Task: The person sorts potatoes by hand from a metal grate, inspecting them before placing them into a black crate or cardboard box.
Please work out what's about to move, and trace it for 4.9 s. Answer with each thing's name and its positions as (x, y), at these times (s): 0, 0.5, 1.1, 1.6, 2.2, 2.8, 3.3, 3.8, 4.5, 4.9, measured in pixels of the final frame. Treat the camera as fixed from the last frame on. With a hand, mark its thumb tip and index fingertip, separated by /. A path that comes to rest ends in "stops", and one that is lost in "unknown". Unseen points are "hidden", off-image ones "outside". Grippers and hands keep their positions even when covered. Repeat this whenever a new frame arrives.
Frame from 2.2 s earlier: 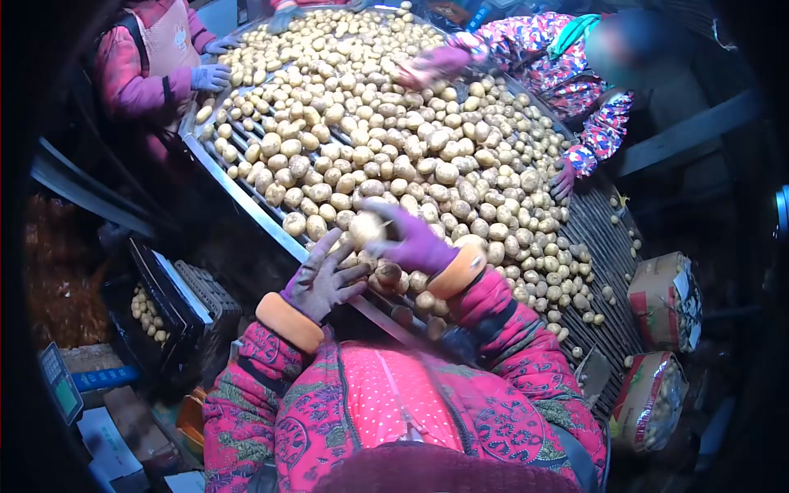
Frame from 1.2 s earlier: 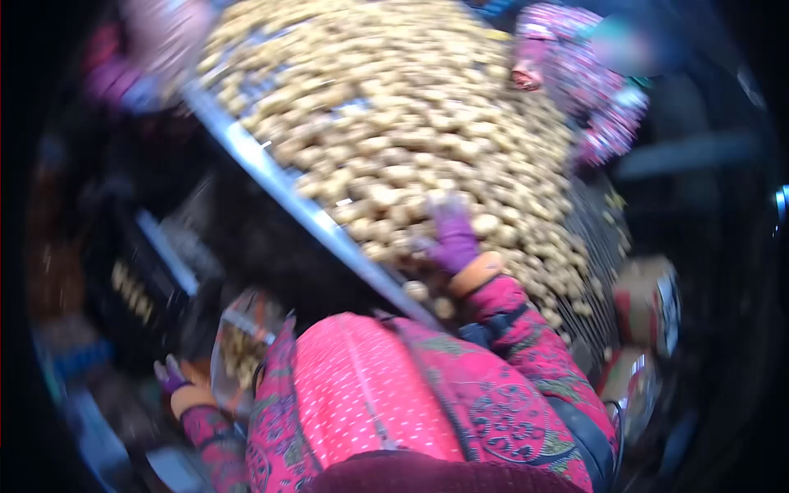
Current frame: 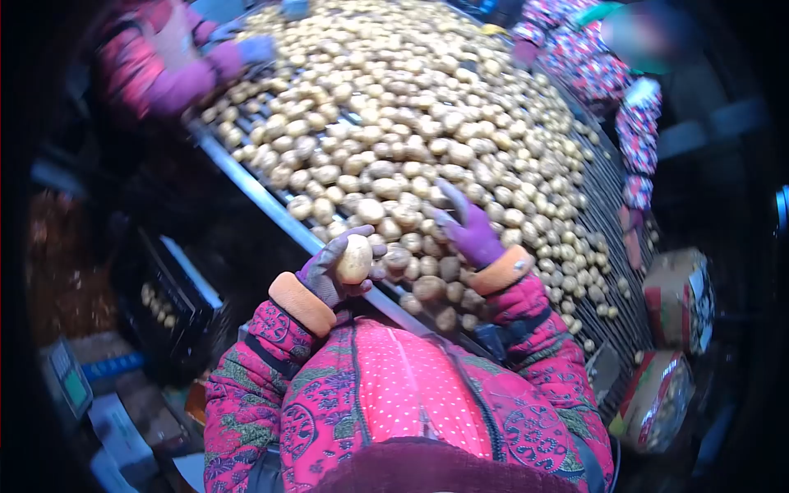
smooth oval potato: (354, 259) (222, 414) hidden hidden hidden hidden hidden hidden hidden hidden
large tan potato: hidden hidden hidden hidden hidden (501, 231) (247, 300) (213, 427) hidden hidden
left hand: (335, 236)/(367, 229) (228, 407)/(208, 402) (297, 245)/(288, 214) (378, 251)/(389, 216) (380, 247)/(387, 216) (390, 246)/(394, 223) (254, 312)/(247, 282) (216, 417)/(213, 417) (373, 265)/(386, 231) (376, 268)/(390, 229)
right hand: (432, 213)/(440, 185) (452, 254)/(452, 218) (411, 274)/(418, 228) (518, 256)/(521, 236) (511, 235)/(508, 229) (505, 231)/(489, 215) (431, 256)/(440, 214) (434, 259)/(441, 219) (538, 327)/(563, 303) (515, 313)/(541, 281)

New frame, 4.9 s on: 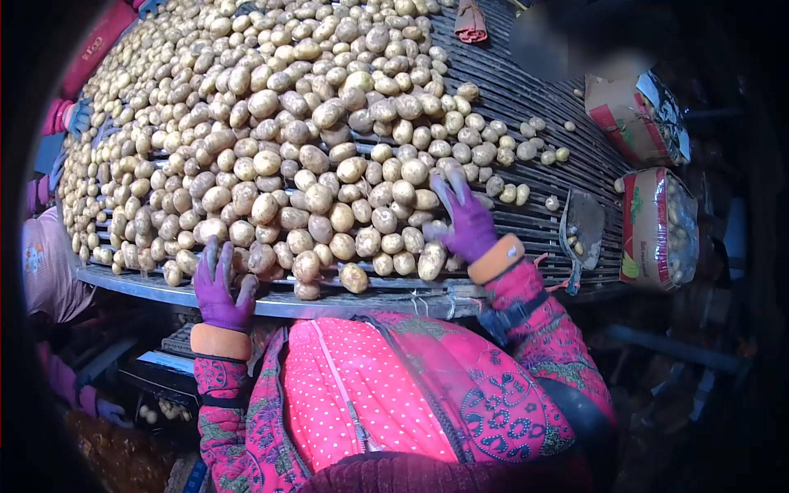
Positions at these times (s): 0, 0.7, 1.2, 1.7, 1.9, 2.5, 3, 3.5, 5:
oblong mottled potato: (432, 260) (426, 250) (225, 286) (184, 383) (235, 429) hidden hidden hidden hidden
left hand: (249, 282)/(229, 243) (240, 287)/(221, 254) (175, 278)/(214, 249) (173, 391)/(167, 370) (231, 431)/(221, 426) (191, 388)/(173, 389) (195, 269)/(171, 241) (191, 269)/(170, 239) (194, 269)/(195, 235)
right hand: (426, 227)/(435, 177) (426, 264)/(420, 235) (281, 218)/(276, 172) (334, 201)/(321, 168) (328, 198)/(318, 167) (325, 228)/(317, 172) (275, 138)/(256, 105) (235, 78)/(232, 48) (350, 143)/(357, 98)

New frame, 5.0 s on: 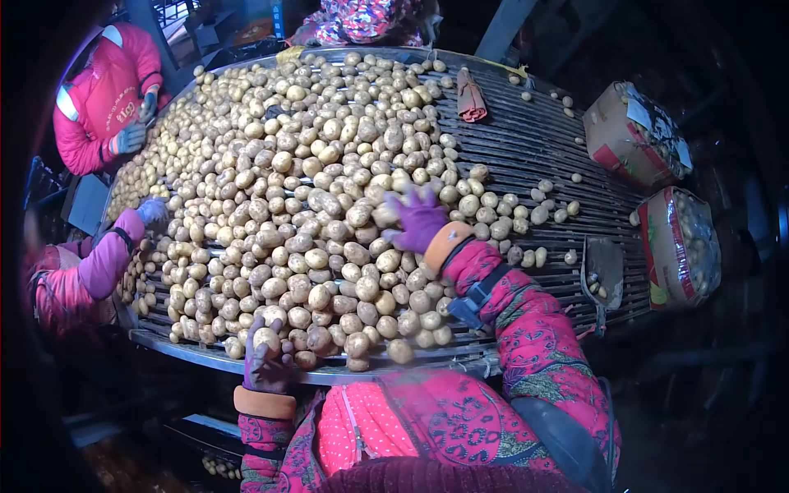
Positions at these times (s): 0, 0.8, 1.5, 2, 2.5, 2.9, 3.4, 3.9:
round tan potato: (266, 343) (259, 353) (281, 373) (266, 412) (256, 459) outside hidden hidden
large yellow potato: hidden hidden (291, 308) (255, 388) (235, 437) outside hidden hidden
left hand: (263, 345)/(259, 317) (227, 357)/(246, 330) (257, 352)/(273, 340) (240, 390)/(260, 376) (229, 449)/(236, 422) outside/(253, 486) outside (260, 369)/(245, 352)
right hand: (385, 237)/(385, 197) (425, 200)/(431, 194) (285, 290)/(287, 309) (269, 398)/(246, 370) (242, 441)/(223, 423) (257, 399)/(246, 383) (281, 334)/(272, 311) (390, 303)/(375, 268)

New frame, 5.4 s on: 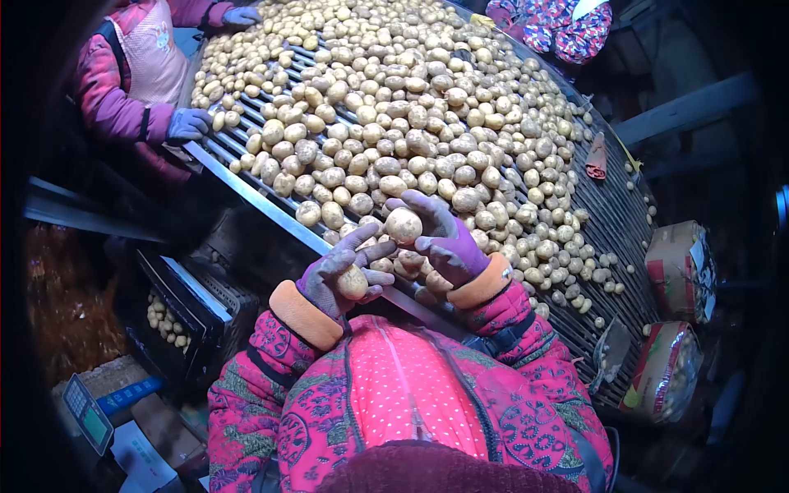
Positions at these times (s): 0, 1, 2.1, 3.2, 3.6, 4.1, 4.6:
round yellow potato: hidden hidden (463, 218) (359, 240) (350, 238) (375, 244) (414, 254)
oval yellow potato: hidden hidden hidden hidden hidden (500, 266) (427, 229)
left hand: (348, 250)/(374, 226) (179, 269)/(171, 259) (446, 215)/(449, 201) (354, 221)/(366, 216) (339, 214)/(358, 215) (379, 215)/(391, 213) (432, 230)/(440, 220)
right hand: (418, 242)/(400, 195) (530, 240)/(541, 217) (488, 238)/(485, 187) (523, 243)/(524, 222) (489, 274)/(486, 262) (493, 270)/(493, 256) (488, 181)/(498, 162)

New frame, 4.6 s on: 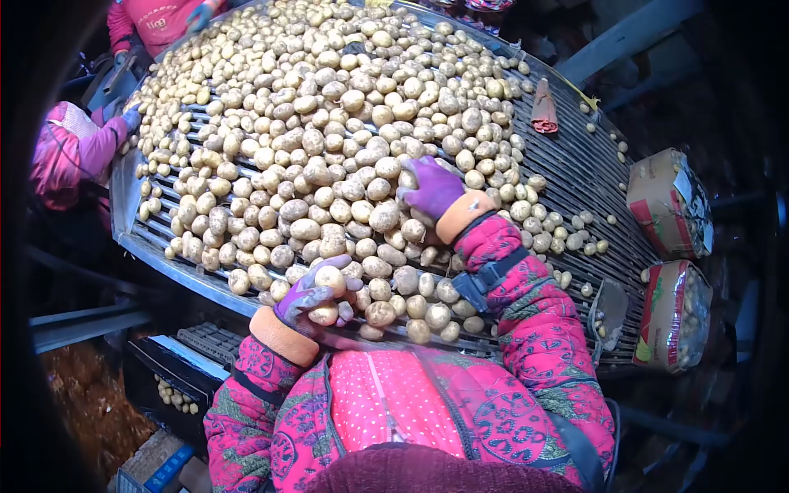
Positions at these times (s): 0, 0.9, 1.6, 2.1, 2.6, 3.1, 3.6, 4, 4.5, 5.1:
round yellow potato: (323, 313) (318, 298) (309, 324) (254, 357) (180, 415) hidden hidden hidden hidden hidden
oval yellow potato: (330, 281) (313, 265) (296, 283) (236, 316) (163, 415) hidden hidden hidden hidden hidden
oval pale potato: (408, 181) (347, 270) (329, 303) (262, 334) (173, 405) hidden hidden hidden hidden hidden
round speckled potato: hidden (418, 253) (385, 250) (255, 307) (162, 401) hidden hidden hidden hidden hidden
small yellow potato: hidden hidden hidden hidden hidden hidden hidden (520, 214) (307, 302) (307, 308)
left hand: (328, 287)/(348, 262) (305, 263)/(337, 245) (267, 265)/(331, 253) (213, 306)/(253, 286) (157, 416)/(163, 399) (206, 289)/(195, 271) (240, 292)/(231, 270) (284, 276)/(295, 256) (301, 286)/(321, 274) (302, 283)/(317, 249)
right hand: (404, 188)/(411, 161) (428, 264)/(419, 226) (395, 245)/(381, 225) (273, 322)/(264, 280) (394, 261)/(395, 237) (435, 314)/(437, 278) (515, 217)/(520, 200) (512, 218)/(522, 199) (441, 211)/(444, 184) (353, 249)/(342, 206)

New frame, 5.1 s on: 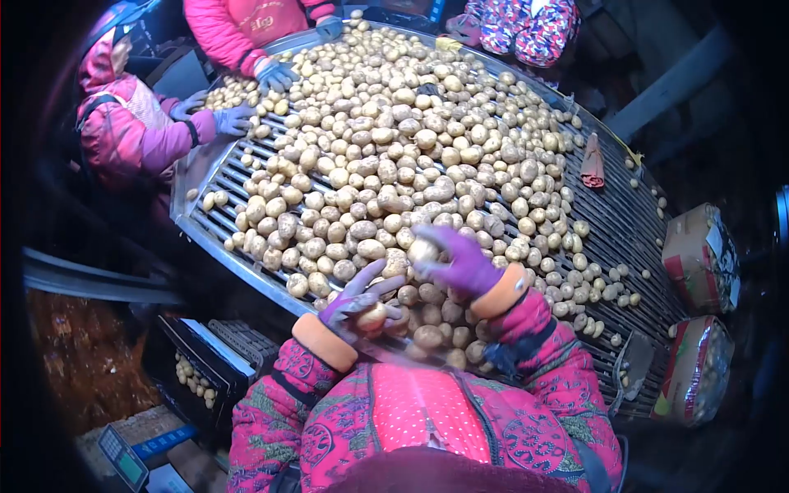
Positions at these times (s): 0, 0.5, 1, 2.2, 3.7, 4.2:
small yellow potato: (370, 317) (231, 374) hidden hidden hidden hidden
round pale potato: (424, 253) (221, 351) hidden hidden hidden hidden
round tan potato: hidden hidden hidden hidden (209, 385) (224, 423)
left hand: (373, 292)/(386, 267) (213, 358)/(215, 339) (196, 331)/(188, 323) (274, 220)/(283, 191) (179, 375)/(181, 362) (191, 412)/(199, 402)
right hand: (420, 271)/(416, 233) (449, 288)/(458, 249) (446, 293)/(455, 251) (445, 298)/(456, 253) (449, 289)/(454, 251) (446, 289)/(452, 251)

